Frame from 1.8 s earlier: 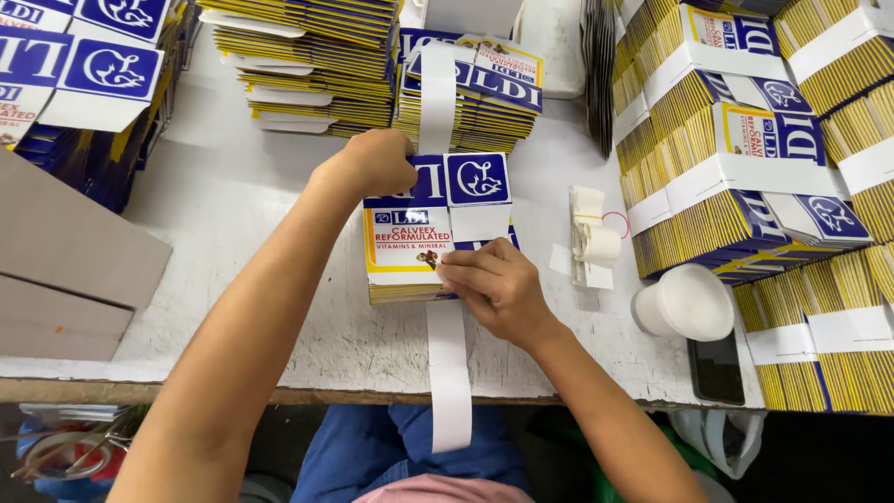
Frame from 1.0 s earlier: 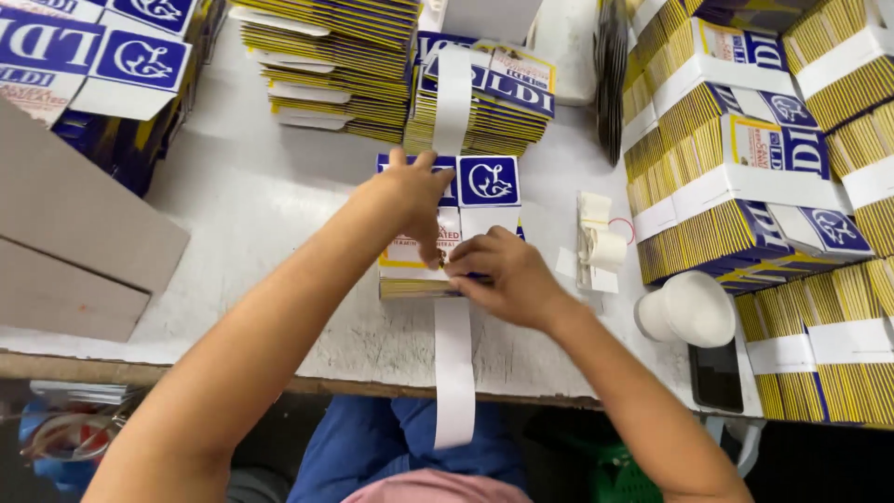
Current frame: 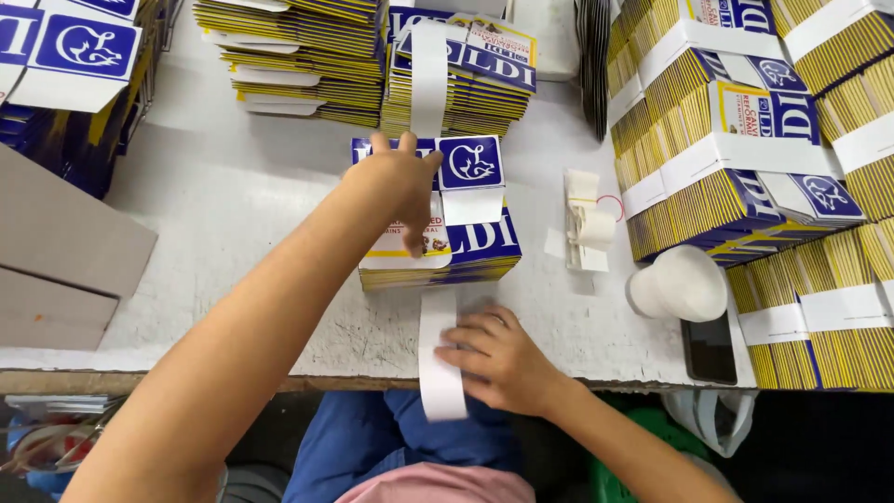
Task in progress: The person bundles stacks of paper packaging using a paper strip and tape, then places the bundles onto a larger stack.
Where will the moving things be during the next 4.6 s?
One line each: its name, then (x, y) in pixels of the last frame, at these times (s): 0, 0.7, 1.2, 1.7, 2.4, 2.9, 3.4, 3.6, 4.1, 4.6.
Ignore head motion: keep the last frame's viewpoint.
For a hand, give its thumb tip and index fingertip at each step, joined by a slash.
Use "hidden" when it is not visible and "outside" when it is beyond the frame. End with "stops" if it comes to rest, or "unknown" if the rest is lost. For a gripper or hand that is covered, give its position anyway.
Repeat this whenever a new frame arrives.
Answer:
white paper strip: (440, 352) (444, 229) (449, 224) (443, 230) (440, 227) (441, 226) (438, 210) (438, 213) (441, 207) (440, 230)
left hand: (413, 258)/(438, 158) (410, 267)/(436, 154) (450, 210)/(430, 172) (442, 210)/(427, 188) (444, 209)/(419, 141) (440, 197)/(427, 144) (440, 199)/(424, 144) (442, 202)/(395, 105) (423, 202)/(432, 189) (436, 213)/(434, 207)
right hand: (466, 381)/(436, 345) (443, 213)/(444, 201) (451, 209)/(464, 143) (403, 267)/(484, 184) (437, 162)/(438, 145) (435, 159)/(435, 146) (417, 63)/(434, 55) (427, 94)/(447, 89) (472, 218)/(454, 213) (396, 159)/(413, 160)

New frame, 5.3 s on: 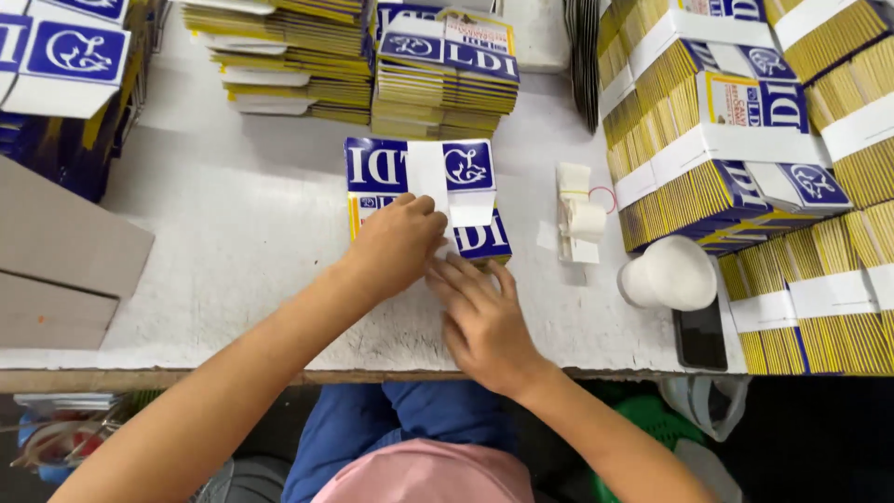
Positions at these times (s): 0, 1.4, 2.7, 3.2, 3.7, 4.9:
white paper strip: (429, 189) (435, 201) (435, 196) (434, 204) (437, 206) (437, 214)
tape roll in white dispenser: (580, 212) (580, 212) (592, 177) (589, 190) (569, 230) (569, 230)
left hand: (440, 241)/(433, 236) (451, 297)/(441, 232) (447, 271)/(440, 240) (442, 278)/(438, 249) (437, 278)/(444, 250) (422, 270)/(436, 252)
right hand: (450, 319)/(433, 287) (558, 319)/(550, 301) (587, 221)/(579, 205) (585, 211)/(591, 207) (563, 279)/(568, 278) (451, 295)/(452, 304)

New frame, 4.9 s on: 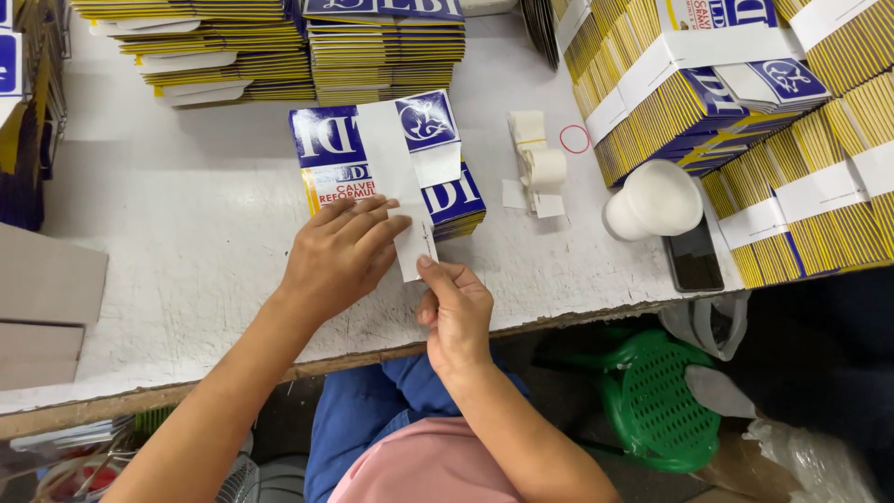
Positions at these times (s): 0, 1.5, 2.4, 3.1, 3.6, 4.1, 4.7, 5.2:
stack of blue and yellow flat cartons: (387, 170) (389, 171) (425, 268) (430, 286) (414, 267) (415, 258) (407, 225) (605, 85)
white paper strip: (395, 179) (391, 162) (437, 260) (443, 278) hidden hidden (432, 271) (621, 105)
left hand: (390, 241)/(399, 219) (385, 273)/(423, 214) (360, 346)/(288, 232) (378, 362)/(262, 254) (321, 351)/(304, 207) (326, 346)/(322, 206) (285, 271)/(307, 203) (375, 165)/(361, 123)
right hand: (425, 262)/(429, 271) (424, 259)/(413, 255) (494, 302)/(509, 193) (515, 321)/(547, 170) (461, 323)/(456, 285) (456, 319)/(454, 282) (591, 310)/(572, 181) (748, 114)/(688, 58)

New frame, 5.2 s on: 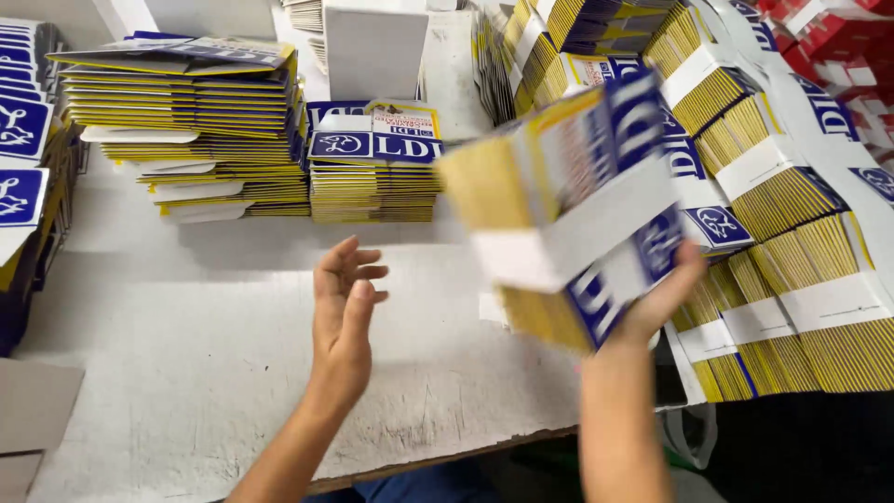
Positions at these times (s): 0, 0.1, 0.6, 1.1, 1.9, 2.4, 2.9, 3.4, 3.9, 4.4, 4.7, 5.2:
stack of blue and yellow flat cartons: (573, 210) (637, 137) (650, 57) (642, 72) (649, 47) (639, 54) stops
white paper strip: (587, 231) (644, 149) (642, 39) (623, 51) (624, 28) (605, 39) stops
left hand: (369, 286)/(357, 242) (360, 282)/(344, 251) (338, 288)/(328, 270) (344, 281)/(336, 265) (351, 284)/(344, 270) (256, 256)/(252, 240) (204, 262)/(201, 251) (203, 258)/(192, 243) (199, 259)/(188, 244) (366, 234)/(368, 178) (363, 244)/(374, 202) (360, 248)/(353, 227)
right hand: (694, 243)/(640, 191) (766, 184)/(716, 126) (755, 41)/(724, 31) (586, 105)/(673, 40) (599, 101)/(627, 51) (186, 199)/(188, 174) (152, 163)/(40, 20) (449, 62)/(458, 50) (471, 83)/(456, 111) (482, 78)/(458, 98) (473, 77)/(446, 93) (464, 102)/(458, 129)

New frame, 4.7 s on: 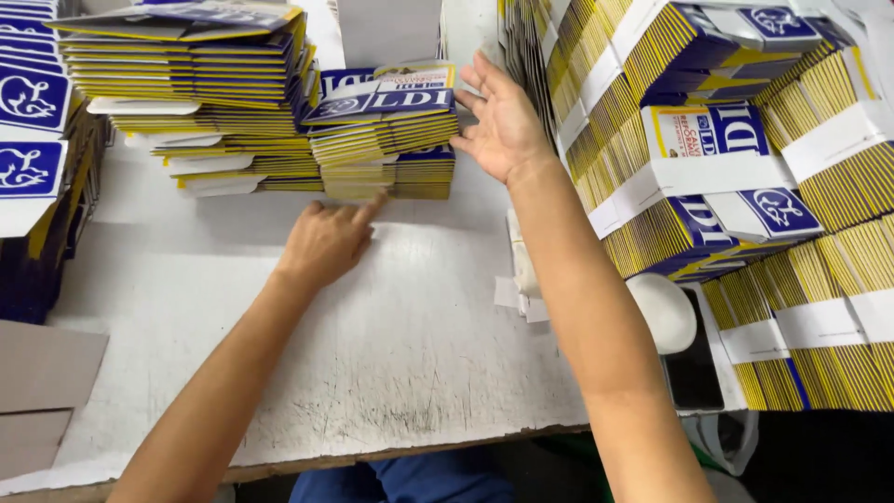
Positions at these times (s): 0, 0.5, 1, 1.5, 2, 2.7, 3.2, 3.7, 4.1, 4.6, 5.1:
stack of blue and yellow flat cartons: (384, 131) (381, 134) (381, 141) (392, 239) (348, 332) (390, 333) (412, 346) (379, 365) (362, 353) (368, 363) (406, 379)
left hand: (370, 234)/(382, 190) (367, 240)/(359, 217) (348, 235)/(341, 228) (356, 253)/(366, 229) (318, 392)/(281, 292) (370, 409)/(256, 287) (376, 403)/(275, 286) (372, 415)/(326, 300) (375, 420)/(301, 289) (378, 431)/(299, 295) (389, 426)/(331, 314)
right hand: (486, 53)/(460, 71) (479, 81)/(475, 110) (428, 106)/(421, 114) (460, 264)/(479, 217) (477, 441)/(469, 286) (447, 381)/(447, 345) (473, 423)/(474, 355) (335, 280)/(326, 271) (331, 272)/(294, 264) (320, 297)/(300, 298) (364, 236)/(337, 201)

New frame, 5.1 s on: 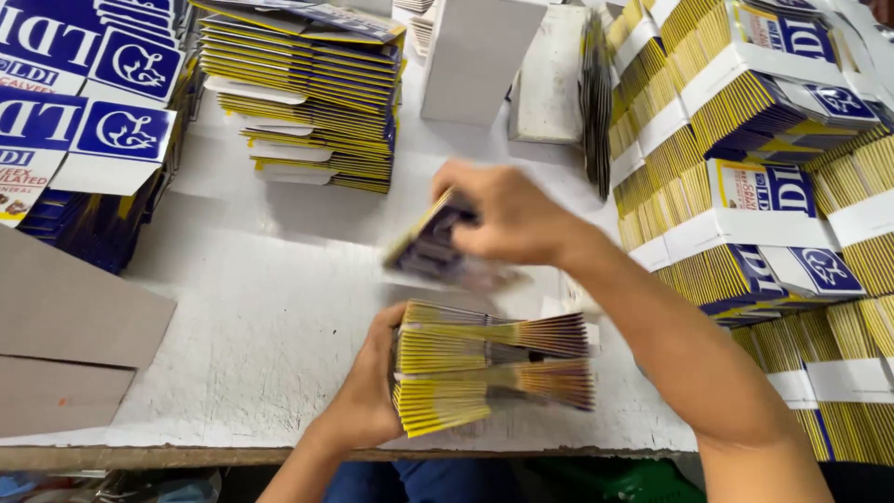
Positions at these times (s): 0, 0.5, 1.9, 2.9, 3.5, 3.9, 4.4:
stack of blue and yellow flat cartons: (489, 366) (473, 275) (448, 310) (468, 323) stops
left hand: (448, 411)/(411, 300) (443, 314)/(409, 231) (402, 377)/(383, 266) (415, 386)/(396, 306) (381, 395)/(359, 285) (410, 386)/(363, 264) (423, 383)/(373, 282)
right hand: (459, 233)/(441, 198) (556, 369)/(545, 352) (464, 373)/(461, 315) (479, 395)/(489, 253) (525, 402)/(539, 292) (475, 395)/(475, 344) (468, 392)/(470, 350)

